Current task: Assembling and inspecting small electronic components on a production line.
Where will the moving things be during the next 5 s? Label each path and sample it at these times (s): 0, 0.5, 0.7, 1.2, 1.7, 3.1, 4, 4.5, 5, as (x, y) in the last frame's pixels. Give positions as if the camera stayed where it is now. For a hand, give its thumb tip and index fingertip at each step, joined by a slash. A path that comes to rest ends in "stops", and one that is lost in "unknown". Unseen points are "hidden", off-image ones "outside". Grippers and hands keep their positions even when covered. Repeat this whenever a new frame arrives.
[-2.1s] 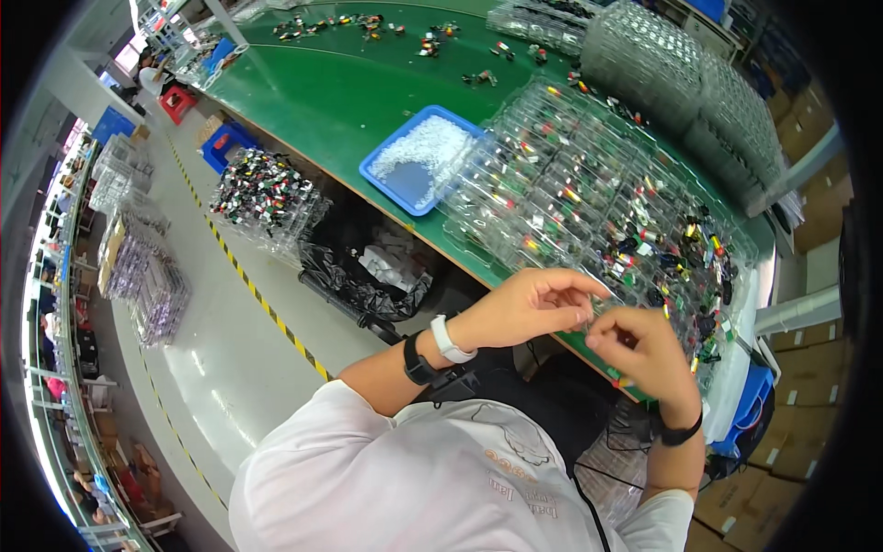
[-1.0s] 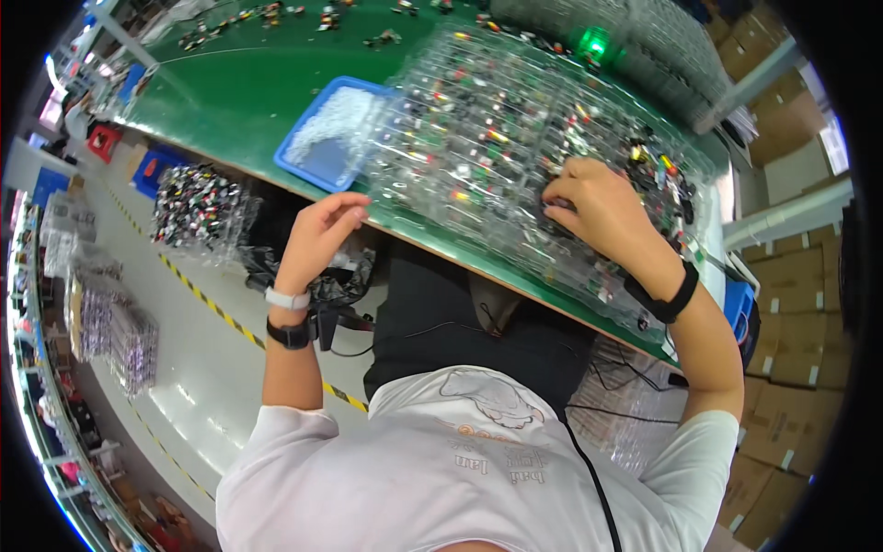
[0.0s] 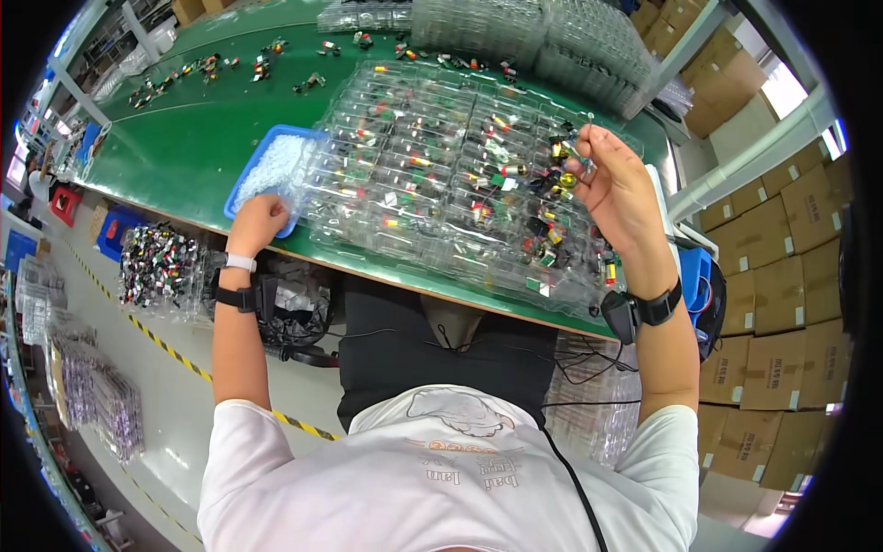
wired circuit board assembly: (563, 174) (574, 246) (589, 271) (568, 315) hidden (601, 165) hidden hidden hidden
wired circuit board assembly: hidden hidden hidden hidden hidden hidden (497, 184) (600, 182) (603, 235)
left hand: (284, 215)/(276, 213) (289, 212)/(281, 213) (281, 207)/(275, 208) (274, 205)/(267, 206) (422, 287)/(432, 276) (442, 291)/(455, 264) (309, 272)/(315, 262) (286, 215)/(283, 212) (273, 199)/(272, 194)
right hand: (600, 131)/(581, 130) (594, 178)/(580, 187) (595, 199)/(584, 213) (562, 254)/(556, 266) (495, 302)/(493, 307) (577, 121)/(568, 129) (506, 188)/(506, 183) (602, 116)/(593, 112) (583, 167)/(583, 172)

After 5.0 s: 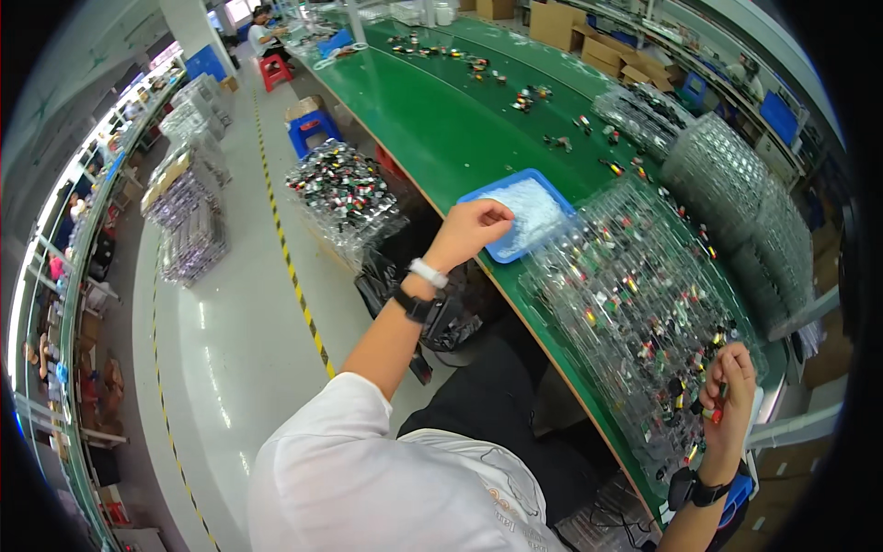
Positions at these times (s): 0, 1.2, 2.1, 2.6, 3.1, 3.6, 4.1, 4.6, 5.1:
wired circuit board assembly: (715, 406) (675, 396) (666, 391) (757, 250) (724, 270) (724, 270) (724, 270) hidden hidden
wired circuit board assembly: hidden hidden hidden (695, 351) (695, 351) (710, 344) (644, 389) (634, 396) (626, 402)
left hand: (509, 226)/(508, 221) (608, 363)/(621, 353) (623, 373)/(635, 364) (581, 367)/(591, 365) (555, 377)/(566, 373) (573, 380)/(585, 375) (616, 389)/(627, 383) (609, 382)/(623, 384) (617, 394)/(632, 386)
right hand: (729, 353)/(726, 356) (645, 389)/(646, 387) (633, 386)/(635, 386) (780, 223)/(772, 219) (697, 328)/(699, 327) (722, 319)/(720, 321) (651, 400)/(657, 394) (641, 417)/(646, 401) (641, 426)/(649, 416)

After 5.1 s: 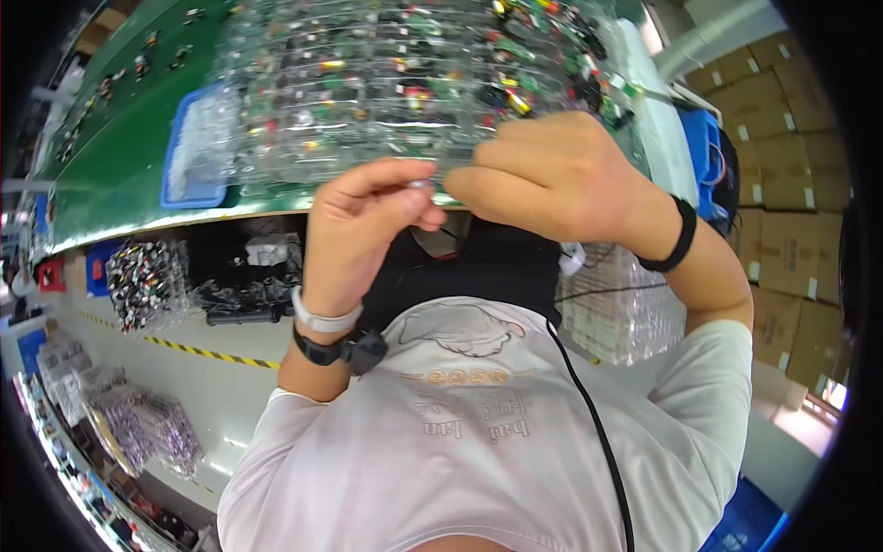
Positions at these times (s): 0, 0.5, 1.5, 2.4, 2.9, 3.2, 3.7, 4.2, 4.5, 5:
wired circuit board assembly: (435, 190) (444, 196) (555, 5) hidden hidden outside outside hidden hidden hidden
curled white paper strip: (571, 258) (571, 258) (571, 258) (571, 241) (578, 246) (652, 242) (664, 240) (675, 233) (675, 234) (753, 228)
left hand: (412, 195)/(424, 164) (421, 196)/(427, 166) (398, 211)/(411, 190) (398, 258)/(411, 250) (388, 250)/(398, 241) (383, 247)/(392, 239) (371, 248)/(380, 238) (373, 246)/(382, 239) (448, 258)/(460, 254) (510, 280)/(525, 278)
right hand: (487, 199)/(476, 184) (484, 207)/(471, 192) outside (575, 245)/(581, 233) (580, 258)/(581, 245) (651, 271)/(654, 249) (667, 250)/(667, 234) (688, 244)/(686, 229) (692, 254)/(684, 233) (765, 236)/(774, 206)

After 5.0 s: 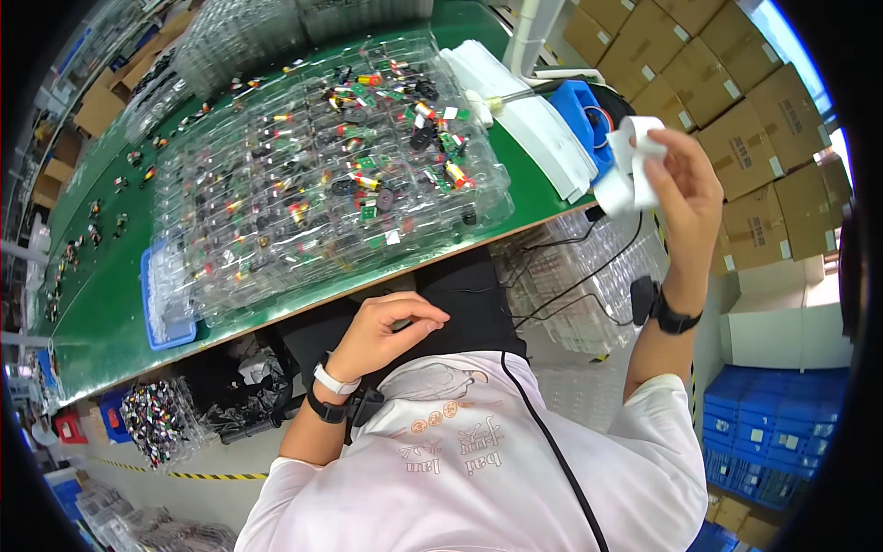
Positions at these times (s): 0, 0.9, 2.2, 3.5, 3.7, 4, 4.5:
wired circuit board assembly: (457, 174) (457, 174) (422, 280) (405, 167) (370, 18) hidden hidden
left hand: (430, 327)/(442, 321) (359, 327)/(365, 316) (341, 289)/(341, 269) (319, 288)/(318, 257) (323, 305)/(326, 279) (291, 336)/(296, 318) (193, 341)/(194, 333)
right hand: (650, 164)/(647, 128) (464, 151)/(462, 140) (374, 222)/(374, 221) (342, 134)/(353, 142) outside (354, 20)/(370, 17) (367, 198)/(377, 187)

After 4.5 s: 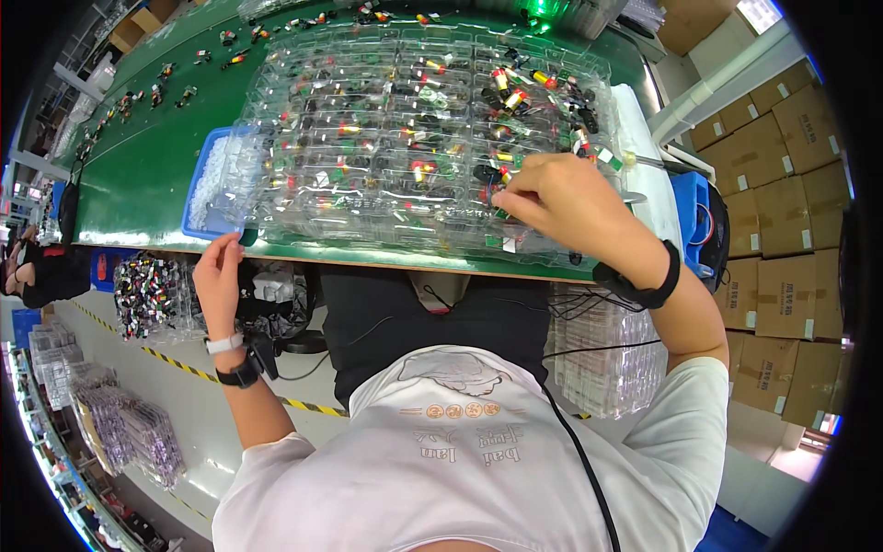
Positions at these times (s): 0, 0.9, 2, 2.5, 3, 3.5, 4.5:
wired circuit board assembly: (497, 182) (502, 194) (496, 167) (490, 135) (481, 202) (547, 255) (532, 290)
left hand: (234, 244)/(237, 235) (210, 236)/(211, 228) (484, 231)/(496, 191) (459, 89)/(467, 82) (491, 126)/(501, 127) (201, 202)/(210, 197) (199, 213)/(197, 216)
right hand: (508, 197)/(518, 190) (520, 218)/(508, 199) (532, 148)/(516, 151) (550, 127)/(535, 120) (497, 160)/(483, 140) (518, 190)/(510, 211) (517, 249)/(508, 255)

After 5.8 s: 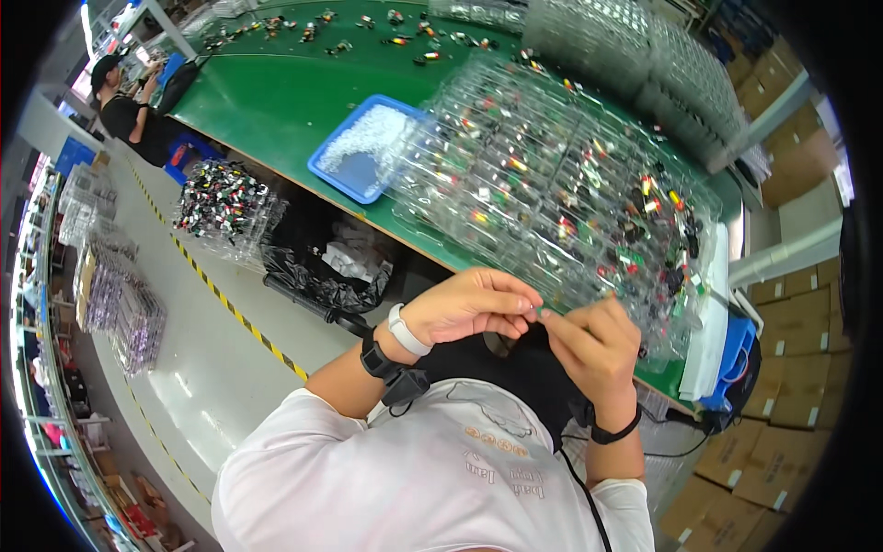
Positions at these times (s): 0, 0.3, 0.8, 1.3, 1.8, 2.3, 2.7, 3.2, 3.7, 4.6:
wired circuit board assembly: (541, 316) (525, 331) (583, 337) (585, 353) (589, 361) (584, 364) (649, 276) (692, 194) (711, 141) (545, 54)
tiny white plastic cap: hidden hidden (537, 299) (549, 317) (550, 325) (535, 336) hidden hidden hidden hidden
left hand: (521, 301)/(537, 301) (520, 315)/(533, 310) (528, 303)/(539, 285) (542, 320)/(553, 304) (536, 330)/(548, 313) (530, 349)/(531, 333) (528, 353)/(526, 338) (535, 351)/(540, 337) (512, 334)/(522, 322) (341, 440)/(479, 489)
right hand: (558, 328)/(555, 321) (537, 345)/(531, 337) (543, 319)/(551, 312) (551, 323)/(560, 323) (552, 333)/(563, 332) (542, 352)/(551, 348) (537, 364)/(543, 356) (551, 362)/(554, 357) (701, 103)/(702, 114) (635, 310)/(633, 289)

